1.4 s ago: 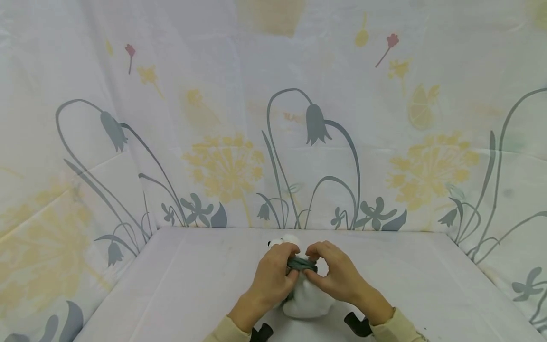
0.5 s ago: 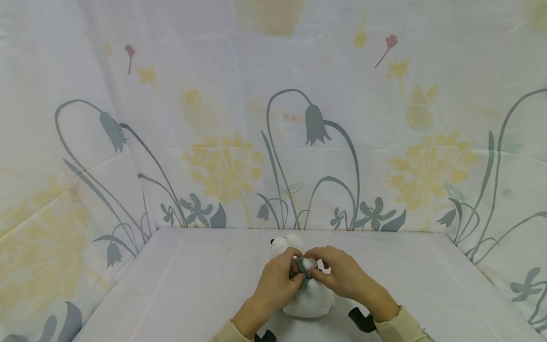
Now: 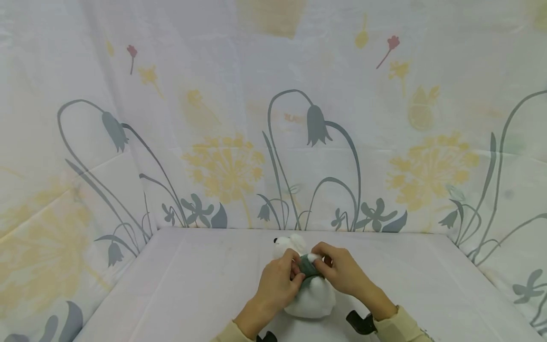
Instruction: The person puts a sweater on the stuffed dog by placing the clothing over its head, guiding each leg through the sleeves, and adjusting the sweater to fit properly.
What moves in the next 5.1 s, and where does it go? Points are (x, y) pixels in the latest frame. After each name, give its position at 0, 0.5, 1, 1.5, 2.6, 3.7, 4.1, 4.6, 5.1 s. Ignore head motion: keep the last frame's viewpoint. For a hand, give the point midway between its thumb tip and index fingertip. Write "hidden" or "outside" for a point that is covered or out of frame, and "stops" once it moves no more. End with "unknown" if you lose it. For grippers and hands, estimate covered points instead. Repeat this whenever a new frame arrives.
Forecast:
white stuffed dog: (306, 284) (308, 283) (310, 283) (306, 282) (306, 260) (297, 262) (294, 262) (292, 263) (297, 263)
green dog sweater: (308, 269) (304, 270) (308, 270) (303, 274) (310, 256) (297, 266) (295, 265) (293, 267) (299, 267)
left hand: (303, 268) (302, 270) (303, 269) (305, 260) (300, 264) (292, 259) (289, 259) (283, 256) (297, 276)
right hand: (314, 258) (311, 259) (314, 253) (310, 258) (308, 253) (304, 258) (304, 266) (305, 281) (309, 283)

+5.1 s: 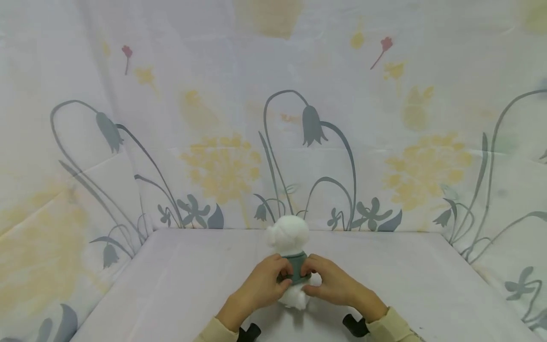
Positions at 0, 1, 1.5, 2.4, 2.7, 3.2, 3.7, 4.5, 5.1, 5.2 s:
green dog sweater: (295, 267) (291, 271) (290, 267) (289, 269) (287, 271) (296, 274) (292, 273) (301, 269) (290, 283) (290, 283)
left hand: (293, 276) (283, 263) (282, 254) (279, 257) (278, 266) (287, 278) (273, 249) (275, 241) stops
right hand: (305, 283) (306, 260) (301, 254) (302, 259) (297, 265) (304, 262) (296, 264) (302, 255) (289, 249) (289, 249)

